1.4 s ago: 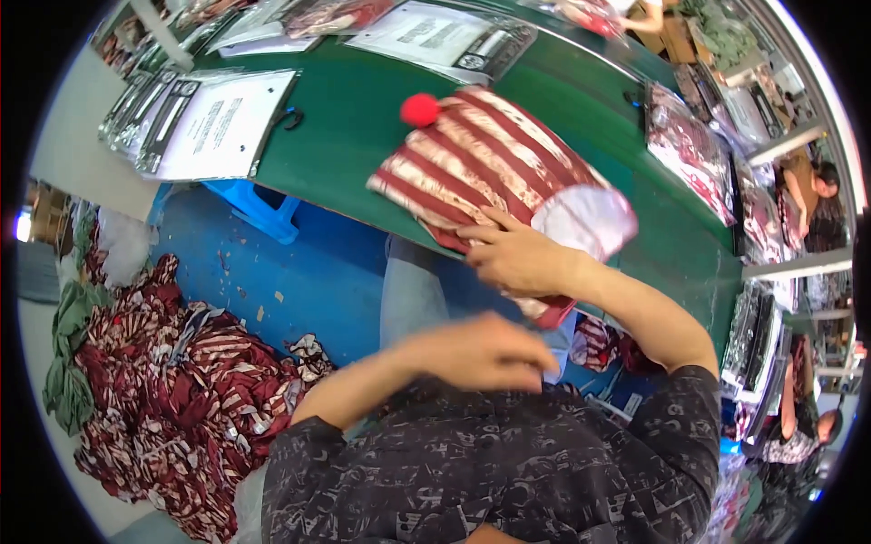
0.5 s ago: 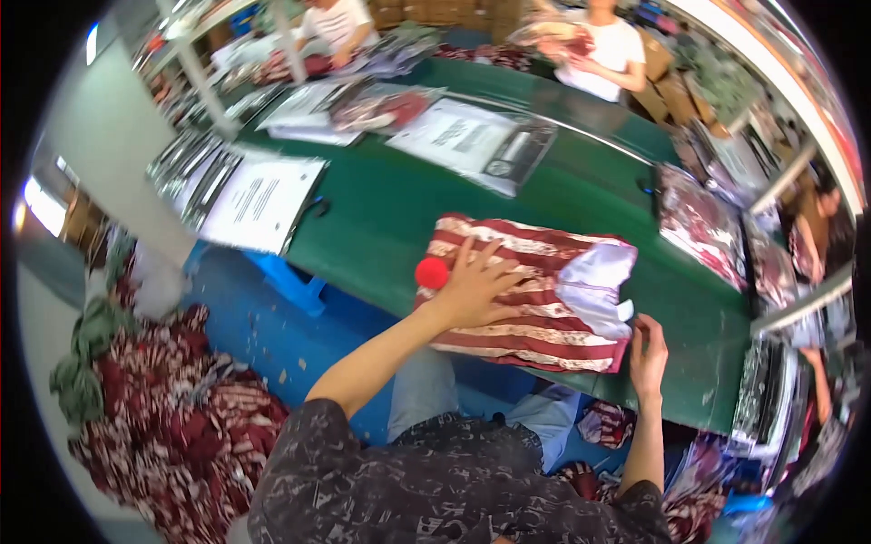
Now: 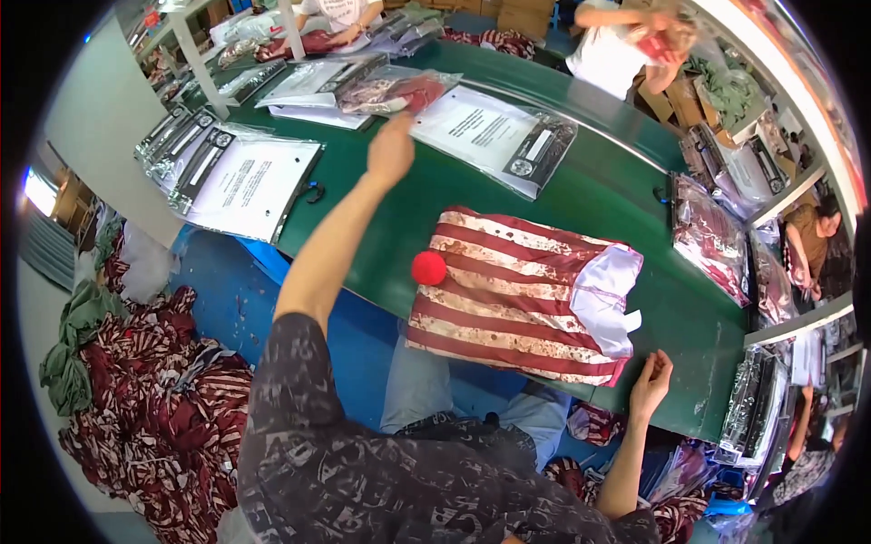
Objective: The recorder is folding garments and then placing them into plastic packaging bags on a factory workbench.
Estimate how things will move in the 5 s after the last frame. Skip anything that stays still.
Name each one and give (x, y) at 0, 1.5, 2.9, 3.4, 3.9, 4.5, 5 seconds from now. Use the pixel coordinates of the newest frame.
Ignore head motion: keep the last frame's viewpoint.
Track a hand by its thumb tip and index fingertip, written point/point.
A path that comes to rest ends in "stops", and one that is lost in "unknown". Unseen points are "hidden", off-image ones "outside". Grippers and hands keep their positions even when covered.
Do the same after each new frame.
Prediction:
folded red-and-cream striped costume with pompom: (520, 295) (520, 295) (520, 295) (521, 333) (528, 335) (540, 342) (536, 332)
clear bag with cream-and-red mask: (397, 91) (528, 265) (535, 299) (531, 299) (560, 301) (605, 314) (603, 310)
clear packaging bag with printed insert and hook: (320, 82) (320, 82) (320, 82) (320, 82) (320, 82) (320, 82) (386, 112)
left hand: (410, 140)/(417, 123) (519, 294)/(515, 257) (465, 324)/(473, 297) (417, 318)/(452, 317) (453, 309)/(455, 302) (369, 142)/(379, 156) (355, 122)/(350, 123)
right hand: (651, 362)/(657, 352) (623, 264)/(628, 250) (463, 250)/(471, 231) (470, 246)/(484, 229) (482, 254)/(501, 242) (517, 303)/(528, 286) (525, 293)/(534, 278)

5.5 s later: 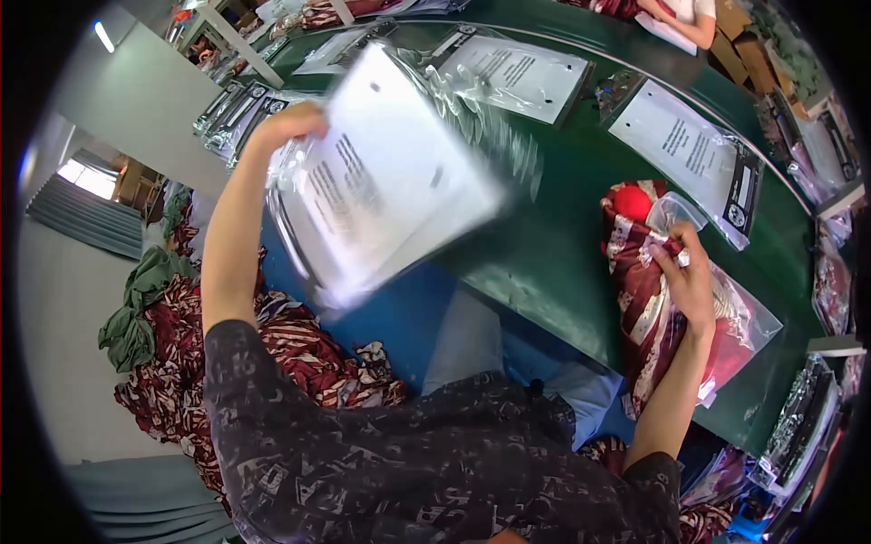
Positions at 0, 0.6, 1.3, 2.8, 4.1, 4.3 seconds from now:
folded red-and-cream striped costume with pompom: (646, 292) (721, 288) (597, 289) (606, 298) (598, 292) (561, 258)
clear bag with cream-and-red mask: (714, 299) (791, 238) (678, 319) (663, 319) (636, 274) (595, 247)
clear packaging bag with printed insert and hook: (381, 177) (507, 194) (473, 256) (573, 236) (567, 267) (531, 253)
left hand: (338, 127)/(342, 124) (564, 237)/(563, 197) (516, 233)/(520, 222) (622, 374)/(632, 370) (531, 407)/(532, 399) (617, 349)/(622, 324)
right hand: (655, 253)/(667, 241) (759, 247)/(764, 240) (620, 260)/(629, 244) (554, 217)/(575, 206) (562, 178)/(580, 163) (537, 178)/(549, 156)

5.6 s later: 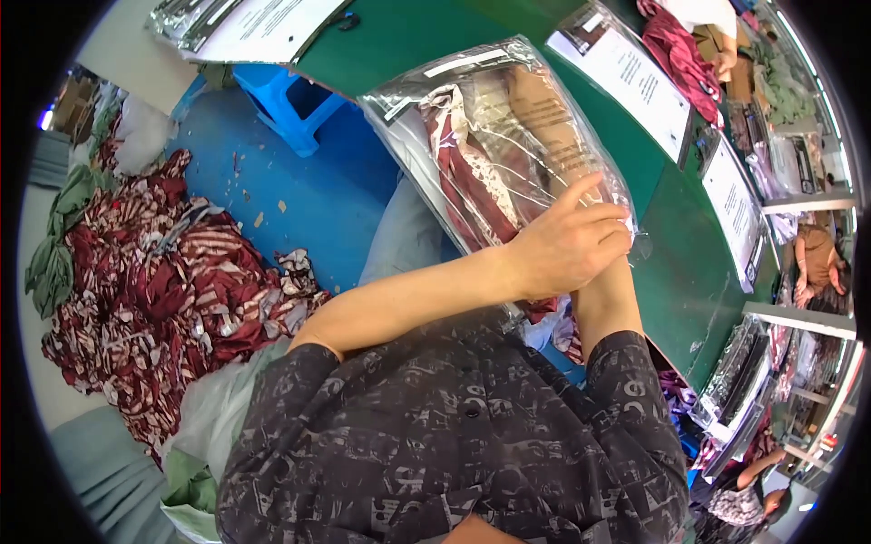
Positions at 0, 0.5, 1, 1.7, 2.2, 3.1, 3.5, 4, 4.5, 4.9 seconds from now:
folded red-and-cream striped costume with pompom: (476, 177) (468, 187) (474, 192) (503, 180) (514, 181) (542, 178) (553, 176) (561, 178) (552, 188) (559, 189)
clear bag with cream-and-red mask: (510, 150) (513, 168) (515, 145) (544, 153) (548, 147) (550, 166) (559, 164) (565, 161) (562, 173) (571, 175)
clear packaging bag with printed insert and hook: (497, 156) (488, 162) (473, 152) (532, 151) (530, 154) (543, 184) (558, 181) (561, 182) (555, 183) (563, 184)
left hand: (621, 246)/(626, 238) (611, 258)/(618, 252) (607, 248)/(612, 244) (631, 246)/(636, 242) (622, 237)/(630, 235) (608, 228)/(610, 224) (608, 223)/(611, 219) (622, 255)/(642, 245) (483, 223)/(506, 187) (472, 227)/(508, 195)
right hand: (481, 101)/(478, 82) (462, 109)/(464, 82) (413, 166)/(403, 148) (509, 102)/(523, 85) (513, 191)/(502, 163) (521, 271)/(512, 242) (498, 225)/(496, 198) (505, 232)/(494, 199) (594, 245)/(614, 219) (605, 250)/(619, 223)

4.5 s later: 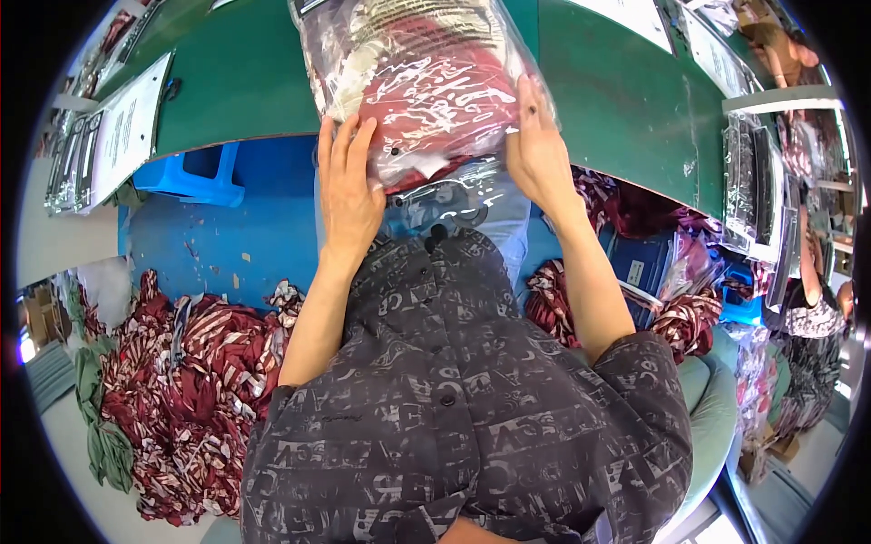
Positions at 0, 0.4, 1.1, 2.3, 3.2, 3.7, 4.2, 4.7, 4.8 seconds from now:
folded red-and-cream striped costume with pompom: (425, 95) (425, 92) (424, 107) (305, 93) (288, 92) (295, 108) (300, 114) (301, 107) (296, 101)
clear bag with cream-and-red mask: (425, 75) (428, 71) (429, 86) (297, 75) (283, 66) (289, 87) (295, 98) (292, 92) (290, 91)
clear packaging bag with printed insert and hook: (425, 88) (426, 85) (426, 100) (305, 93) (286, 85) (294, 103) (300, 114) (300, 105) (296, 101)
left hand: (381, 169)/(374, 125) (365, 181)/(371, 131) (377, 167)/(369, 124) (297, 186)/(287, 169) (288, 99)/(316, 68) (350, 122)/(363, 107) (354, 125)/(365, 112) (326, 114)/(331, 92) (277, 122)/(264, 102)
right hand: (510, 124)/(514, 86) (520, 123)/(519, 87) (528, 161)/(521, 133) (445, 62)/(449, 51) (405, 96)/(398, 89) (397, 82)/(398, 81) (393, 88)/(396, 87) (402, 89)/(402, 78) (393, 92)/(381, 68)

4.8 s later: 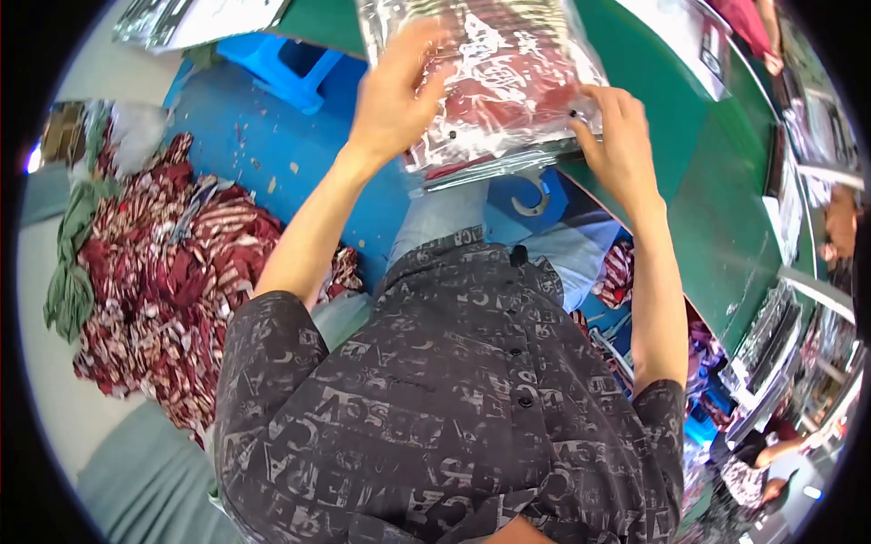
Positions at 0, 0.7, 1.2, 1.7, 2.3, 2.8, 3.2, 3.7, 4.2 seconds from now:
folded red-and-cream striped costume with pompom: (483, 75) (475, 73) (481, 74) (488, 56) (527, 75) (545, 73) (586, 24) (744, 116) hidden
clear bag with cream-and-red mask: (483, 61) (475, 58) (482, 58) (488, 42) (528, 70) (547, 65) (592, 18) (751, 115) hidden
clear packaging bag with printed insert and hook: (483, 75) (480, 68) (484, 69) (490, 50) (527, 75) (543, 75) (585, 18) (742, 113) hidden
clear packaging bag with printed insert and hook: (683, 38) (683, 38) (683, 38) (683, 38) (683, 38) (723, 65) (832, 213) (768, 360) (758, 157)
left hand: (457, 83)/(454, 54) (444, 153)/(454, 136) (452, 163)/(464, 139) (451, 155)/(466, 130) (435, 114)/(454, 128) (443, 104)/(456, 109) (522, 25)/(527, 28) (733, 114)/(721, 121) (664, 161)/(659, 133)
right hand: (570, 125)/(574, 99) (481, 141)/(480, 133) (484, 143)/(486, 136) (501, 128)/(510, 89) (652, 152)/(652, 148) (736, 102)/(725, 102) (821, 311)/(827, 308) (742, 484)/(746, 475) (829, 268)/(828, 234)

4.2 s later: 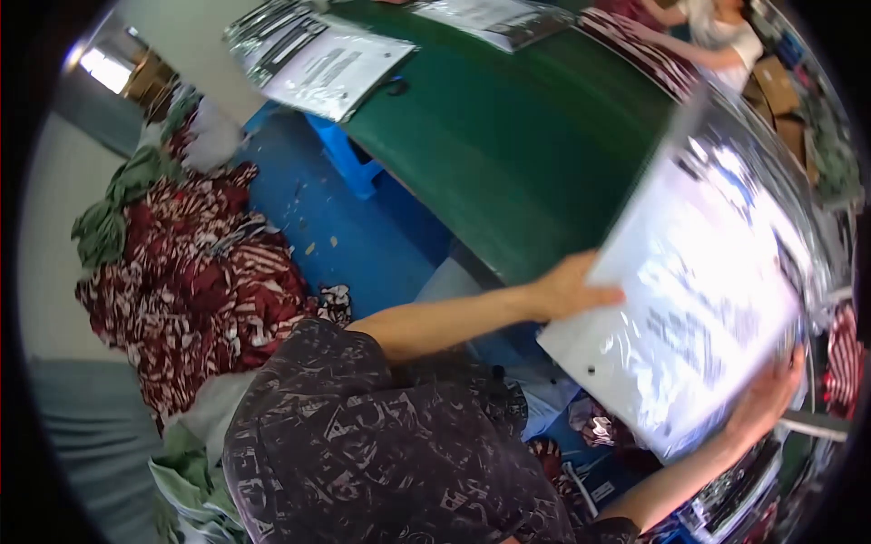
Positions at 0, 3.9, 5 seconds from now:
clear packaging bag with printed insert and hook: (694, 286) (519, 123) (519, 123)
maroon satin costume with striped sleeves: hidden (737, 326) (722, 372)

